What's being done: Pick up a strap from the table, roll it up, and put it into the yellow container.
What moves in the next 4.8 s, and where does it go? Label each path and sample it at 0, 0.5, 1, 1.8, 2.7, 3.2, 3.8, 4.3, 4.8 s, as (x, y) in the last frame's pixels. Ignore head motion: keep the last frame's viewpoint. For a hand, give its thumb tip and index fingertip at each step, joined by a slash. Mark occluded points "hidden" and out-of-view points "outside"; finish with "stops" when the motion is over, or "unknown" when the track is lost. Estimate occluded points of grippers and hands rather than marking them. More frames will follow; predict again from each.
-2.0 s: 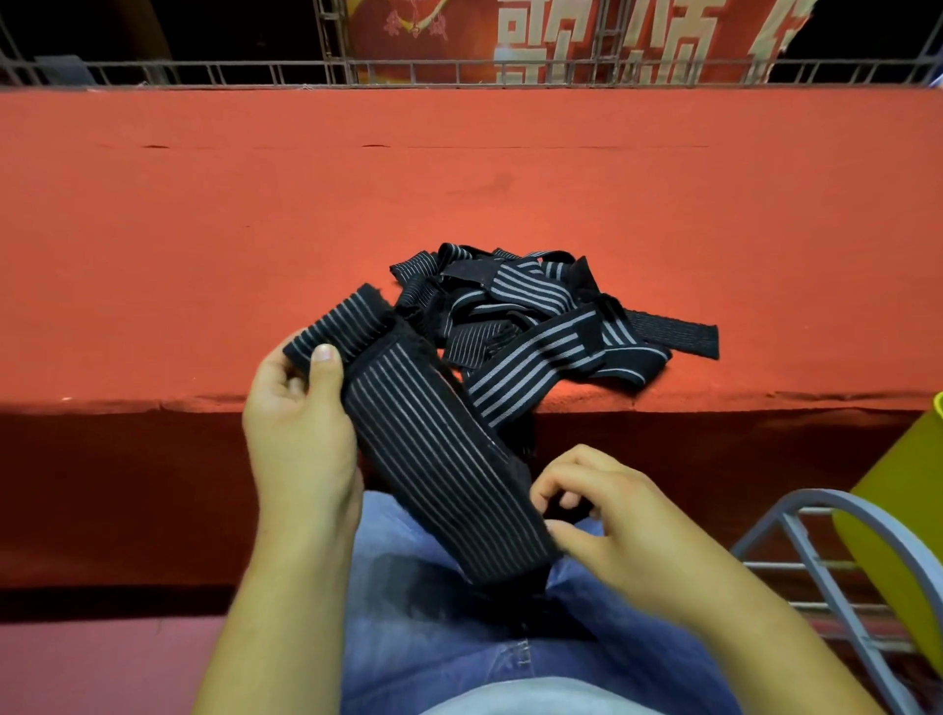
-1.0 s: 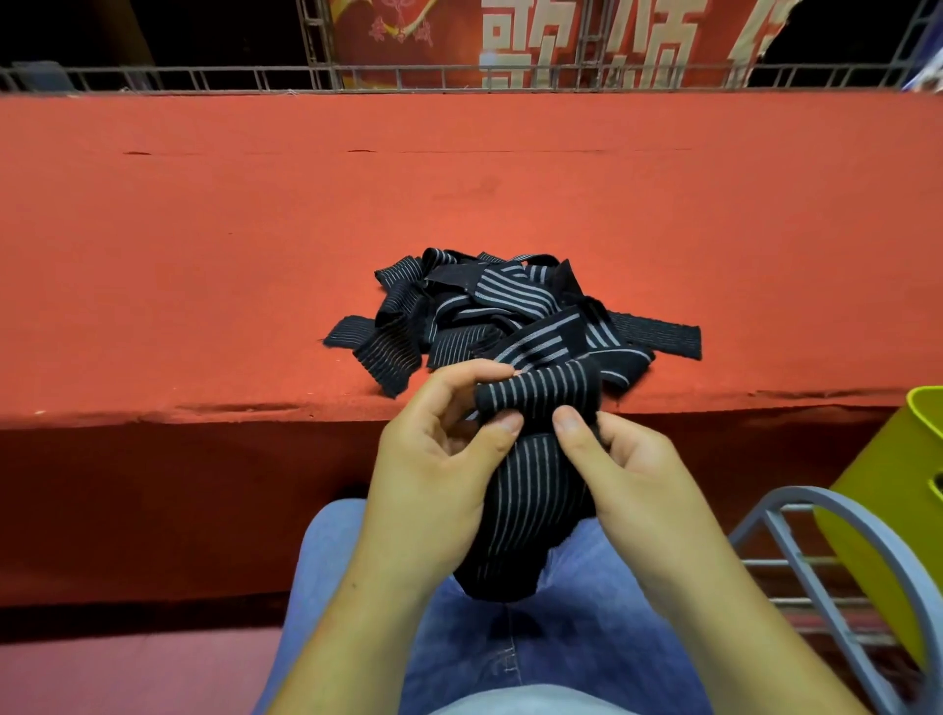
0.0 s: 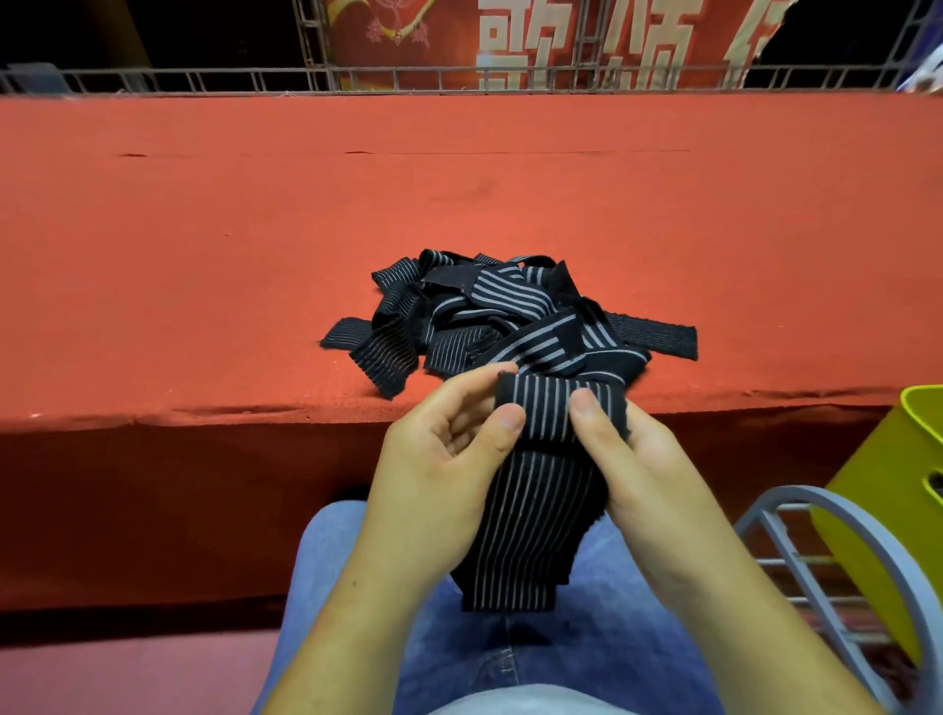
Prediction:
black strap with thin grey stripes: (548, 450) (552, 448) (551, 448) (553, 448) (553, 440) (563, 429) (556, 429) (552, 418) (565, 423)
left hand: (519, 414)/(522, 368) (527, 419)/(528, 380) (518, 432)/(538, 393) (525, 428)/(522, 377) (532, 435)/(535, 384) (547, 438)/(540, 385) (537, 432)/(526, 376) (533, 438)/(531, 381) (532, 464)/(550, 410)
right hand: (566, 392)/(536, 395) (576, 388)/(538, 394) (606, 390)/(529, 408) (579, 409)/(542, 401) (602, 389)/(526, 424) (596, 403)/(548, 405) (578, 406)/(546, 404) (587, 403)/(539, 415) (587, 403)/(547, 399)

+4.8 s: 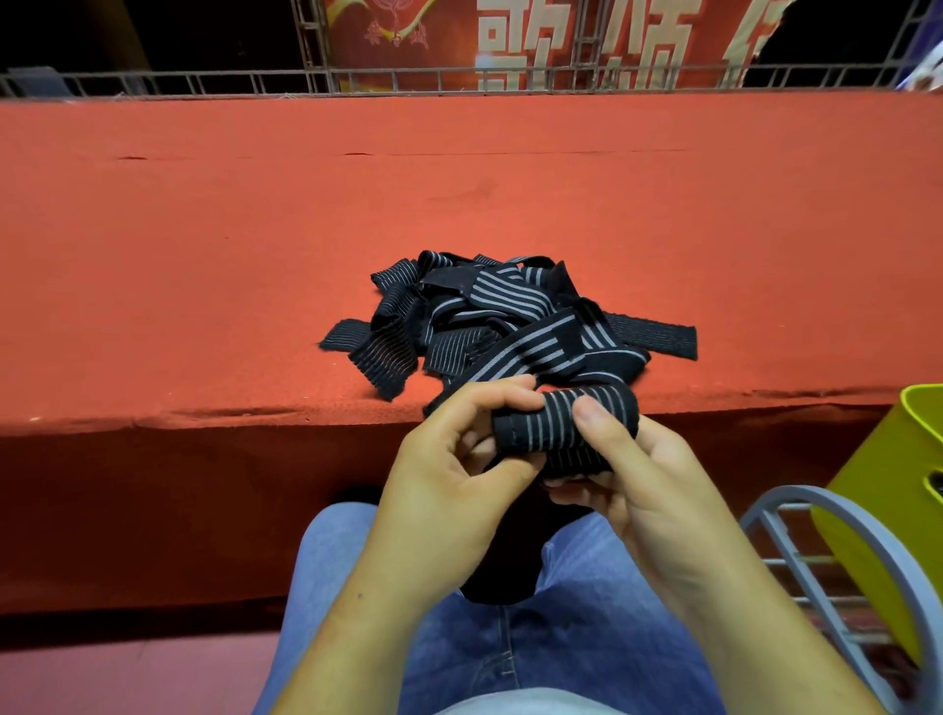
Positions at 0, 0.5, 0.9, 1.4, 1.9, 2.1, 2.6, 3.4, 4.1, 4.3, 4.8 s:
black strap with thin grey stripes: (563, 425) (599, 436) (737, 429) outside outside outside outside (938, 509) outside outside hidden
left hand: (531, 466)/(548, 413) (590, 464)/(578, 393) (700, 457)/(699, 404) outside outside outside outside outside (779, 445)/(790, 401) (660, 416)/(665, 378) (550, 394)/(516, 323)
right hand: (584, 405)/(545, 401) (600, 461)/(591, 412) (724, 445)/(711, 417) outside/(940, 422) outside outside outside (911, 535)/(936, 497) (942, 433)/outside outside (616, 375)/(624, 341)

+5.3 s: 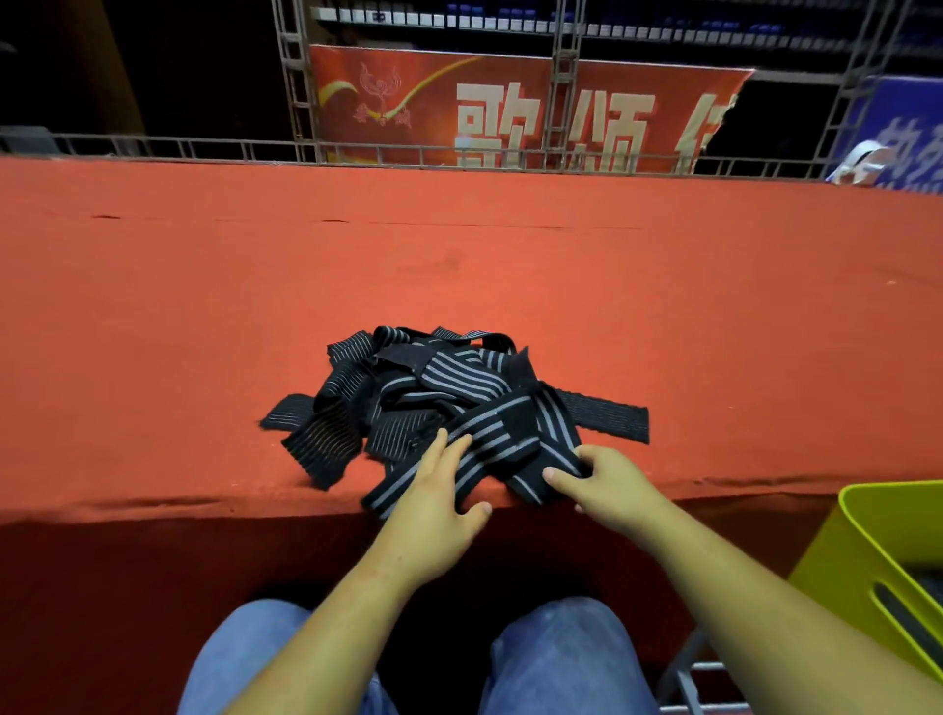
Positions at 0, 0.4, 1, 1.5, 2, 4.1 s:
black strap with thin grey stripes: (324, 432) (324, 432) (316, 430) (367, 438) (363, 428) (385, 434)
left hand: (490, 505)/(470, 430) (419, 468)/(398, 422) (319, 442)/(322, 434) (381, 481)/(389, 465) (379, 434)/(352, 369) (276, 434)/(299, 440)
right hand: (546, 476)/(560, 485) (553, 451)/(563, 423) (402, 436)/(398, 406) (365, 445)/(358, 437) (399, 459)/(349, 418) (425, 373)/(398, 397)

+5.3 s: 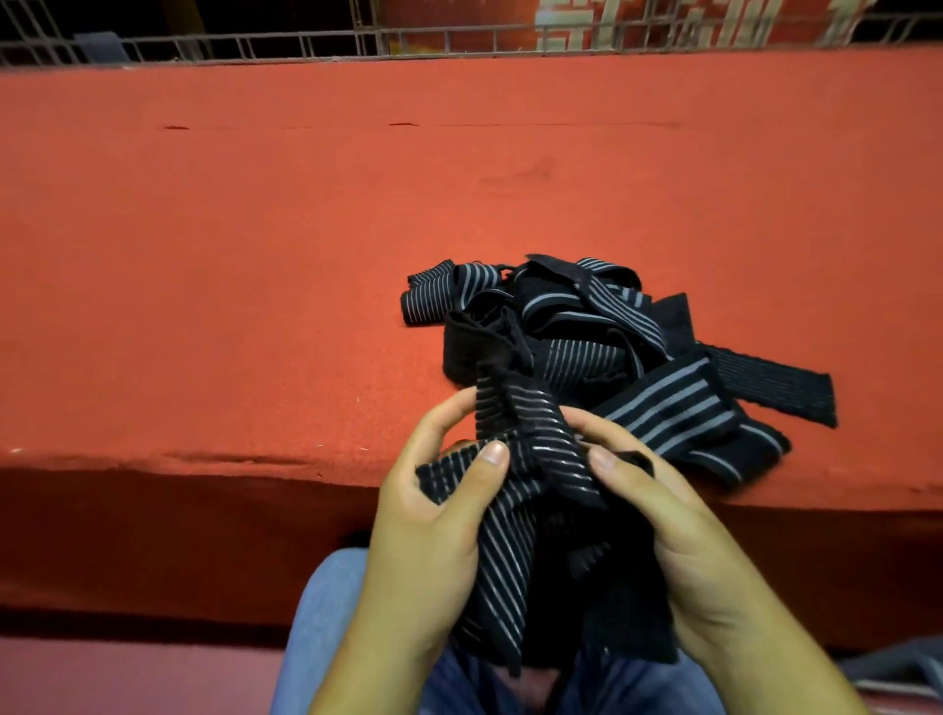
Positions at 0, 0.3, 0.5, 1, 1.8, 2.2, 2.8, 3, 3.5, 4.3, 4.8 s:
black strap with thin grey stripes: (533, 494) (537, 542) (549, 600) (597, 659) (599, 697) (614, 695) (618, 665) (637, 695) (633, 695) (566, 710) (532, 606)
left hand: (511, 441)/(492, 388) (537, 514)/(546, 448) (539, 553)/(536, 507) (525, 536)/(534, 542) (523, 536)/(520, 499) (556, 549)/(584, 542) (482, 550)/(507, 546) (506, 570)/(489, 590) (502, 557)/(485, 466) (492, 542)/(470, 454) (360, 481)/(324, 438)
right hand: (565, 461)/(548, 413) (569, 486)/(554, 454) (584, 523)/(574, 506) (702, 538)/(677, 489) (625, 604)/(593, 562) (625, 594)/(613, 585) (745, 603)/(695, 537) (789, 610)/(704, 547) (761, 597)/(695, 548) (603, 644)/(592, 703) (670, 577)/(657, 606)

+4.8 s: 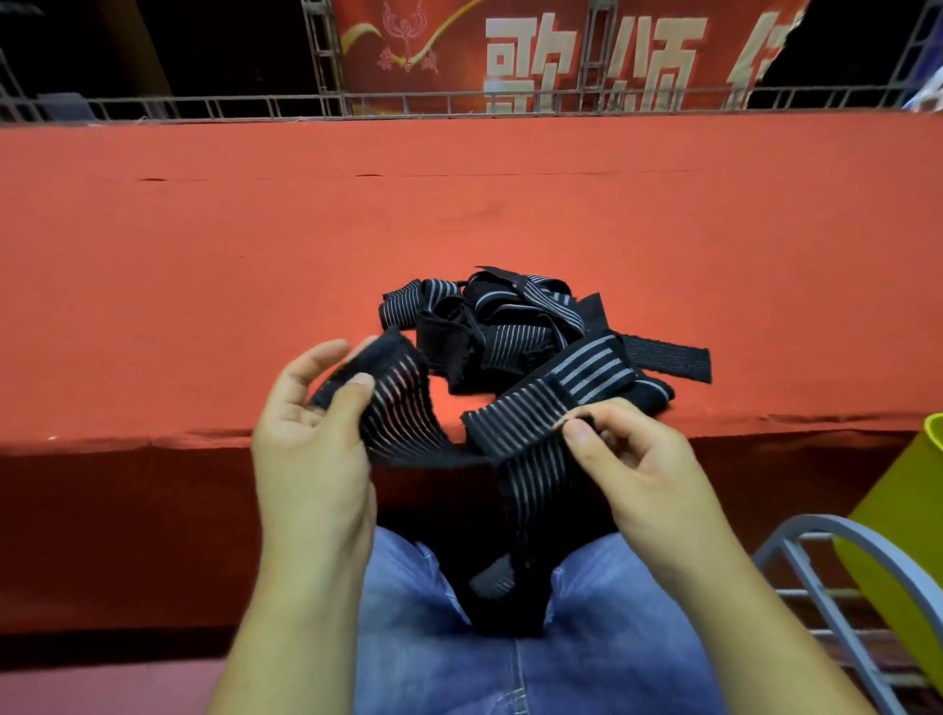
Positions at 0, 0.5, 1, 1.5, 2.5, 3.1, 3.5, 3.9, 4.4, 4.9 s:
black strap with thin grey stripes: (479, 442) (564, 470) (524, 476) (533, 480) (528, 482) (512, 479) (514, 474) (524, 471) (530, 465) (525, 458)
left hand: (371, 377)/(351, 342) (398, 369)/(384, 337) (495, 400)/(498, 368) (488, 390)/(534, 370) (508, 402)/(536, 385) (495, 396)/(508, 388) (494, 400)/(500, 377) (504, 393)/(520, 382) (521, 424)/(516, 378) (504, 410)/(507, 389)
right hand: (563, 428)/(552, 437) (609, 385)/(589, 394) (555, 391)/(557, 384) (564, 383)/(565, 386) (574, 391)/(557, 374) (532, 422)/(519, 427) (537, 411)/(520, 434) (560, 405)/(532, 405) (565, 403)/(532, 400) (555, 417)/(522, 418)

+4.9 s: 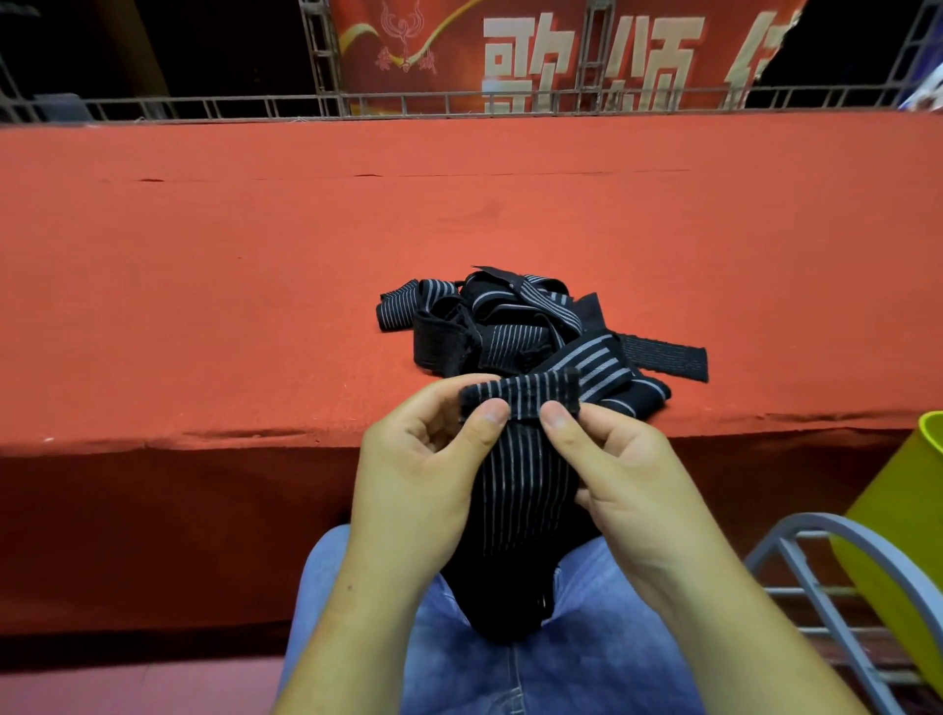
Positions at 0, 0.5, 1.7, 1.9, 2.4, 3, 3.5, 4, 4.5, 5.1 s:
black strap with thin grey stripes: (520, 457) (526, 460) (531, 450) (534, 447) (533, 444) (542, 454) (544, 450) (545, 446) (537, 443) (534, 450)
left hand: (500, 409)/(503, 388) (497, 421)/(513, 389) (509, 416)/(514, 385) (513, 419)/(514, 384) (508, 409)/(512, 376) (497, 437)/(529, 405) (489, 421)/(525, 392) (518, 429)/(515, 373) (512, 421)/(510, 371) (497, 432)/(509, 400)
right hand: (549, 416)/(518, 417) (560, 407)/(520, 410) (568, 395)/(524, 410) (565, 395)/(531, 402) (557, 386)/(522, 424) (567, 382)/(520, 407) (563, 405)/(532, 395) (559, 405)/(535, 401) (558, 412)/(524, 410) (562, 386)/(519, 394)

